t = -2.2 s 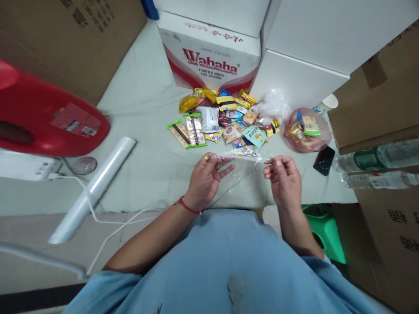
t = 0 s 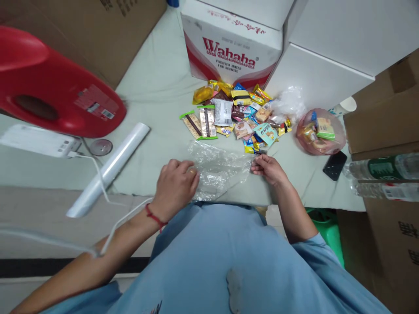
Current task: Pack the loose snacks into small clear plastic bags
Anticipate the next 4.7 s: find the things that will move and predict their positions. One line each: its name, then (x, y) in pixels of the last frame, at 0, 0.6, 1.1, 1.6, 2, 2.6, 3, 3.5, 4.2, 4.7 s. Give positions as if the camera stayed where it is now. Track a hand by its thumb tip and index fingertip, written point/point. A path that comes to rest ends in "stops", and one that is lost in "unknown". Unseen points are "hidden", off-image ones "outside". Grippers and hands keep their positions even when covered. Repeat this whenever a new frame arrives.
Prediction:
clear plastic wrap sheet: (221, 171) (228, 172) (226, 169) (227, 167) (231, 170) (234, 175) (235, 175) (233, 171) (224, 174) (226, 157)
white snack packet: (223, 112) (223, 112) (223, 112) (223, 112) (223, 112) (223, 112) (228, 122) (228, 166) stops
left hand: (199, 175)/(199, 176) (211, 175)/(215, 160) (214, 172)/(215, 155) (214, 170)/(215, 154) (212, 170)/(212, 154) (212, 172)/(212, 156) (211, 171)/(212, 156) (210, 170)/(211, 155) (194, 199)/(206, 183) (200, 155)/(197, 163)
right hand: (251, 158)/(256, 162) (255, 161)/(253, 162) (244, 181)/(238, 166) (237, 172)/(229, 170) (250, 187)/(250, 192) (245, 137)/(246, 137) (239, 128)/(235, 125) (229, 173)/(226, 157) (247, 198)/(241, 196) (252, 162)/(251, 165)

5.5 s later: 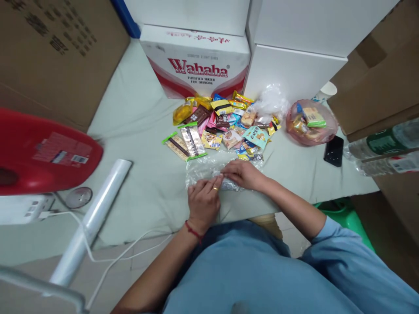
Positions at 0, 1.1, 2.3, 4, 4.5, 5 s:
clear plastic wrap sheet: (219, 173) (223, 181) (227, 177) (293, 127) (307, 112) (307, 115)
white snack packet: (228, 182) (221, 182) (222, 181) (293, 127) (307, 112) (308, 115)
left hand: (214, 192)/(223, 180) (202, 178)/(191, 156) (224, 190)/(217, 174) (211, 202)/(213, 200) (212, 204)/(214, 201) (212, 206)/(215, 204)
right hand: (224, 171)/(219, 171) (226, 193)/(220, 195) (228, 197)/(222, 195) (301, 126)/(294, 120) (295, 112)/(297, 110) (266, 90)/(268, 95)

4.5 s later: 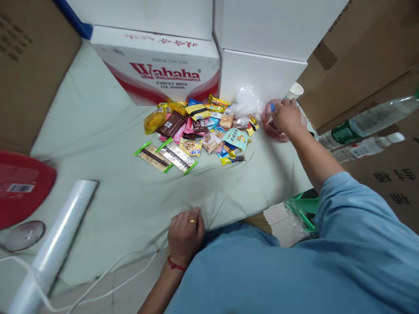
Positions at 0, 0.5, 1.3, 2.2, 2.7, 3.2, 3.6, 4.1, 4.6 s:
clear plastic wrap sheet: (280, 112) (280, 114) (281, 121) stops
white snack packet: (280, 112) (280, 114) (281, 121) stops
clear plastic wrap sheet: hidden (246, 104) (219, 188) (214, 191) (207, 189) (211, 190) (214, 186) (218, 187) (213, 179)
left hand: (198, 214)/(200, 210) (199, 216)/(201, 213) (220, 186)/(215, 183) (206, 194)/(197, 195) (195, 189)/(185, 192) (213, 195)/(206, 193) (200, 192)/(194, 190) (205, 186)/(205, 182) (178, 182)/(177, 184)
right hand: (269, 113)/(271, 110) (240, 93)/(242, 98) (231, 170)/(231, 172) (225, 183)/(227, 181) (223, 193)/(224, 187) (215, 190)/(216, 189) (231, 178)/(232, 178) (221, 179)/(223, 178) (244, 164)/(241, 164)

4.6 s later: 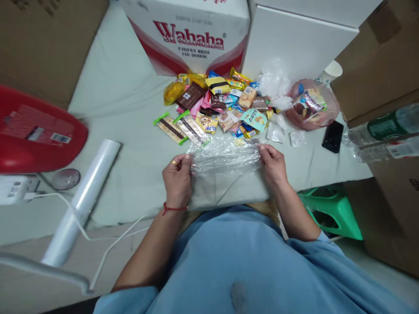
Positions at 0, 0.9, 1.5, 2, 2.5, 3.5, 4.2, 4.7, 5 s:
clear plastic wrap sheet: (225, 157) (213, 170) (207, 177) (198, 170) (219, 156) (228, 174) stops
dark brown chocolate packets: (191, 96) (191, 96) (191, 96) (191, 96) (191, 96) (191, 96) (191, 96) (200, 113) (220, 96)
left hand: (192, 153)/(191, 156) (223, 177)/(217, 179) (206, 199)/(198, 203) (206, 203)/(200, 192) (182, 164)/(183, 171) (206, 177)/(201, 159) stops
right hand: (260, 145)/(255, 147) (238, 196)/(228, 190) (240, 165)/(234, 169) (226, 180)/(226, 183) (258, 159)/(253, 163) (253, 159)/(251, 161) (214, 99)/(207, 99) (200, 120)/(200, 114) (222, 96)/(224, 106)

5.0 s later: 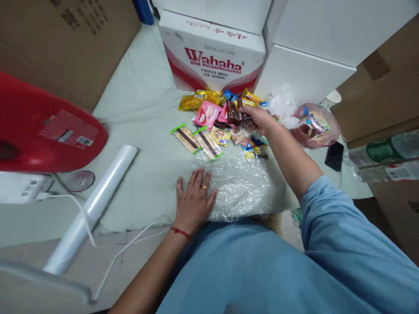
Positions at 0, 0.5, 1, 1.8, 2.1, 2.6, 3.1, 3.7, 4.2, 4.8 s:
clear plastic wrap sheet: (240, 186) (240, 186) (237, 192) (238, 188) (235, 188) (227, 188) (225, 188) (225, 186) (222, 187) (222, 175)
dark brown chocolate packets: (236, 113) (233, 108) (237, 170) (228, 185) (245, 179) (228, 186) (226, 186) (227, 182) stops
left hand: (214, 189)/(212, 171) (214, 189)/(212, 172) (215, 189)/(212, 171) (215, 189)/(212, 170) (214, 189)/(208, 170) (200, 197)/(202, 179) (201, 198)/(205, 181) (198, 200)/(201, 181) (187, 219)/(204, 200) (192, 186)/(190, 193)
right hand: (238, 113)/(239, 121) (227, 112)/(236, 108) (242, 168)/(246, 164) (233, 194)/(233, 182) (250, 185)/(246, 177) (236, 193)/(229, 180) (230, 193)/(226, 178) (232, 190)/(232, 180) (240, 218)/(235, 194) (249, 174)/(248, 177)

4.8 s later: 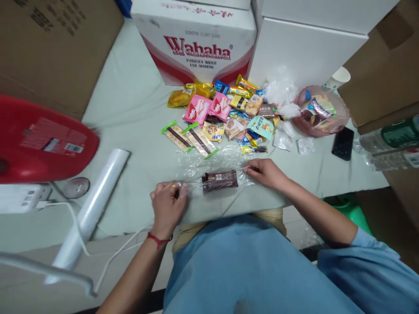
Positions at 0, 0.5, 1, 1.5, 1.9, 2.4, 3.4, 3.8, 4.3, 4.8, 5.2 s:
clear plastic wrap sheet: (217, 173) (217, 176) (207, 175) (213, 175) (210, 176) (201, 177) (223, 178) (229, 179) (206, 177) (221, 170) (252, 160)
dark brown chocolate packets: (219, 181) (219, 181) (217, 179) (212, 180) (219, 179) (211, 178) (218, 177) (221, 179) (206, 177) (221, 170) (250, 161)
left hand: (186, 186)/(185, 194) (190, 185)/(183, 167) (175, 174)/(172, 173) (184, 202)/(187, 194) (209, 190)/(216, 178) (209, 189)/(214, 182) (224, 198)/(226, 181) (220, 196)/(228, 184) (217, 200)/(225, 192) (194, 206)/(200, 206) (201, 201)/(207, 201)
right hand: (246, 171)/(246, 174) (216, 158)/(215, 142) (219, 182)/(222, 173) (210, 185)/(206, 180) (217, 158)/(211, 148) (216, 179)/(208, 177) (232, 193)/(220, 184) (250, 181)/(248, 181) (204, 176)/(207, 165) (200, 186)/(202, 174) (261, 166)/(254, 153)

